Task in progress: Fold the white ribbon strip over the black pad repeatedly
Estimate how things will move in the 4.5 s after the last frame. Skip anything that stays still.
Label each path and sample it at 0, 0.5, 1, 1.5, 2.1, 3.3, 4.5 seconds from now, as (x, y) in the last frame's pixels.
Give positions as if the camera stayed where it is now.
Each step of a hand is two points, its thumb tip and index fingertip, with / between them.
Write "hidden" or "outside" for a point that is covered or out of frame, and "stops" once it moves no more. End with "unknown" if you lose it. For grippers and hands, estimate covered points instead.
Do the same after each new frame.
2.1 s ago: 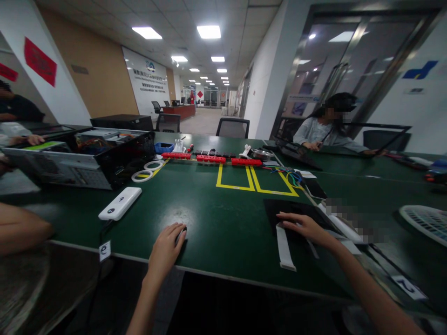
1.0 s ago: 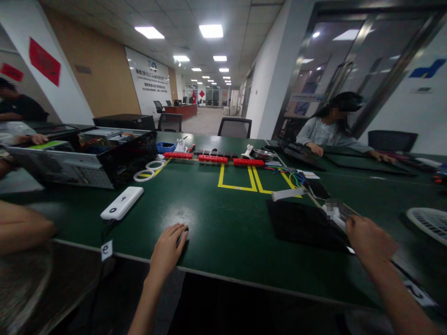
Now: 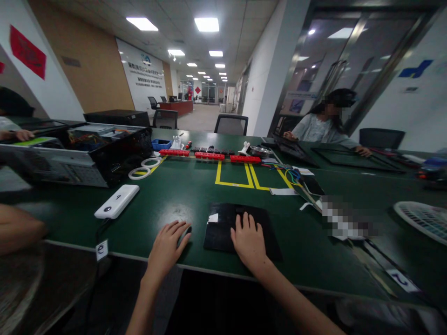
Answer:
black rectangular pad: (240, 230) (226, 230) (228, 230) stops
white flat ribbon cable: (313, 204) (313, 204) (312, 204) (313, 203) (242, 217) (228, 235) (233, 238)
left hand: (189, 235)/(191, 224) (196, 247)/(198, 228) (197, 253)/(199, 228) (199, 250)/(200, 228) (175, 217)/(187, 215) (233, 274)/(227, 238) (182, 226)/(185, 220)
right hand: (234, 229)/(235, 214) (243, 225)/(241, 214) (313, 210)/(316, 209) (320, 205)/(317, 206) (259, 221)/(253, 219) (242, 253)/(226, 239) (196, 261)/(191, 232)

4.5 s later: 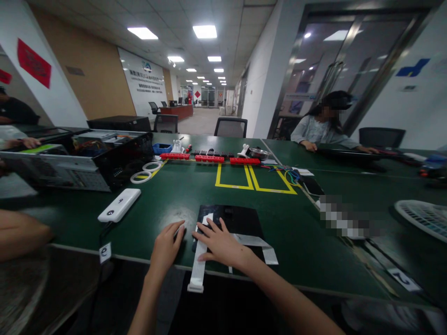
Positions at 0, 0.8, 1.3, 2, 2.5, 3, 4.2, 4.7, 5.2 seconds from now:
black rectangular pad: (230, 232) (300, 218) (301, 218) (301, 218) (301, 218) (292, 219) (229, 230) (231, 223) (231, 223)
white flat ribbon cable: (232, 238) (307, 227) (304, 225) (339, 206) (326, 207) (320, 210) (320, 210) (317, 210) (317, 203)
left hand: (183, 228)/(186, 222) (185, 229)/(187, 225) (185, 230)/(188, 226) (185, 230)/(189, 226) (186, 230)/(189, 227) (190, 232)/(193, 228) (208, 251)/(212, 228) (210, 246)/(213, 227) (211, 243)/(213, 224)
right hand: (197, 262)/(191, 233) (281, 228)/(271, 218) (320, 225)/(302, 215) (351, 211)/(348, 206) (330, 214)/(332, 207) (284, 217)/(282, 210) (235, 222)/(229, 213) (323, 217)/(319, 217) (325, 205)/(320, 204)

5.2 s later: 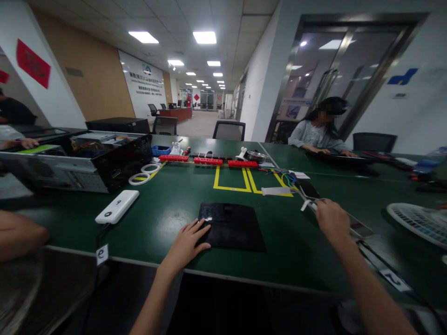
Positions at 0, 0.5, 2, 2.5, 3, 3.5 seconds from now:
white flat ribbon cable: (312, 205) (234, 221) (227, 228) stops
left hand: (209, 244)/(211, 226) (181, 219)/(200, 212) (214, 243)/(219, 232) (214, 238)/(218, 228) (195, 222)/(199, 220) (196, 225)/(200, 226)
right hand: (319, 207)/(315, 206) (250, 224)/(239, 218) (235, 248)/(223, 236) (235, 240)/(223, 231) (244, 222)/(234, 211) (214, 240)/(211, 219)

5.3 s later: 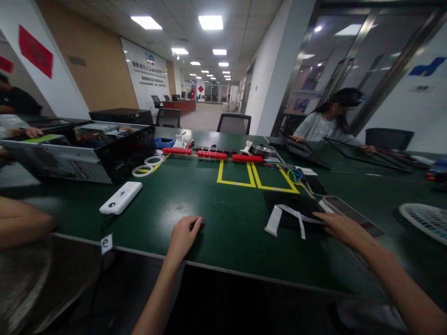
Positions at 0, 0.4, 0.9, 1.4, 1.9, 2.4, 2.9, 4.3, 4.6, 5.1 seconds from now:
black rectangular pad: (296, 211) (296, 211) (298, 210) (281, 208) (280, 209) (242, 221) (233, 221) stops
white flat ribbon cable: (300, 216) (329, 207) (318, 206) (318, 206) (318, 206) (318, 206) (318, 206) (240, 221) (234, 226) (231, 227)
left hand: (201, 219)/(204, 221) (201, 219)/(204, 221) (201, 219)/(204, 221) (201, 219)/(204, 221) (201, 220)/(204, 221) (211, 229)/(214, 221) (215, 244)/(219, 226) (210, 228)/(213, 217) (211, 227)/(215, 225) (210, 228)/(214, 227)
right hand: (329, 222)/(315, 215) (344, 211)/(357, 214) (287, 211)/(285, 205) (281, 204)/(275, 200) (292, 203)/(290, 196) (252, 213)/(250, 200) (279, 203)/(277, 191) (264, 224)/(249, 219) (253, 233)/(237, 228) (246, 236)/(233, 230)

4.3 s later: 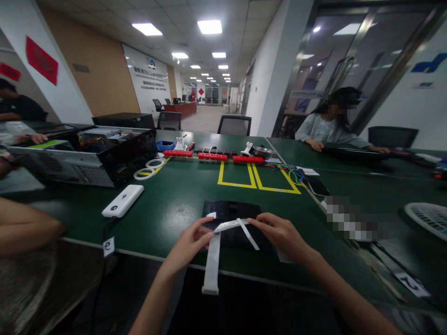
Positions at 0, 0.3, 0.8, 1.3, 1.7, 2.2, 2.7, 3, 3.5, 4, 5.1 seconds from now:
black rectangular pad: (233, 223) (233, 223) (233, 223) (233, 223) (233, 223) (233, 223) (236, 220) (274, 215) (298, 213) stops
white flat ribbon cable: (239, 222) (234, 228) (231, 229) (231, 229) (231, 229) (231, 230) (236, 227) (277, 221) (301, 220) hidden (325, 209)
left hand: (209, 230)/(213, 218) (212, 229)/(216, 227) (211, 230)/(215, 229) (219, 240)/(215, 227) (229, 252)/(227, 232) (202, 223)/(206, 217) (197, 225)/(202, 221) stops
right hand: (264, 225)/(249, 220) (253, 235)/(238, 229) (247, 238)/(234, 232) (239, 255)/(229, 237) (237, 261)/(228, 236) (244, 230)/(233, 213) (216, 243)/(208, 223) (258, 231)/(251, 211) (286, 229)/(278, 211) unknown

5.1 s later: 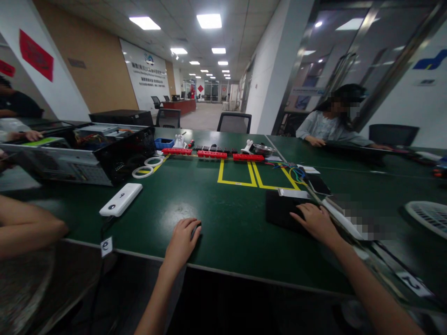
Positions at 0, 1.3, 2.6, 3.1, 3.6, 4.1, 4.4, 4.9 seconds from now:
black rectangular pad: (300, 211) (244, 235) (240, 237) stops
white flat ribbon cable: (327, 208) (327, 208) (239, 235) (236, 238) stops
left hand: (199, 227)/(202, 223) (215, 260)/(219, 232) (194, 232)/(206, 228) (230, 259)/(235, 244) (236, 271)/(240, 247) (239, 273)/(242, 248) (239, 275)/(242, 253) (200, 228)/(204, 221)
right hand: (294, 212)/(295, 208) (243, 224)/(241, 211) (264, 238)/(243, 230) (253, 244)/(237, 236) (252, 249)/(236, 240) (254, 256)/(234, 241) (250, 258)/(233, 241) (239, 246)/(225, 224)

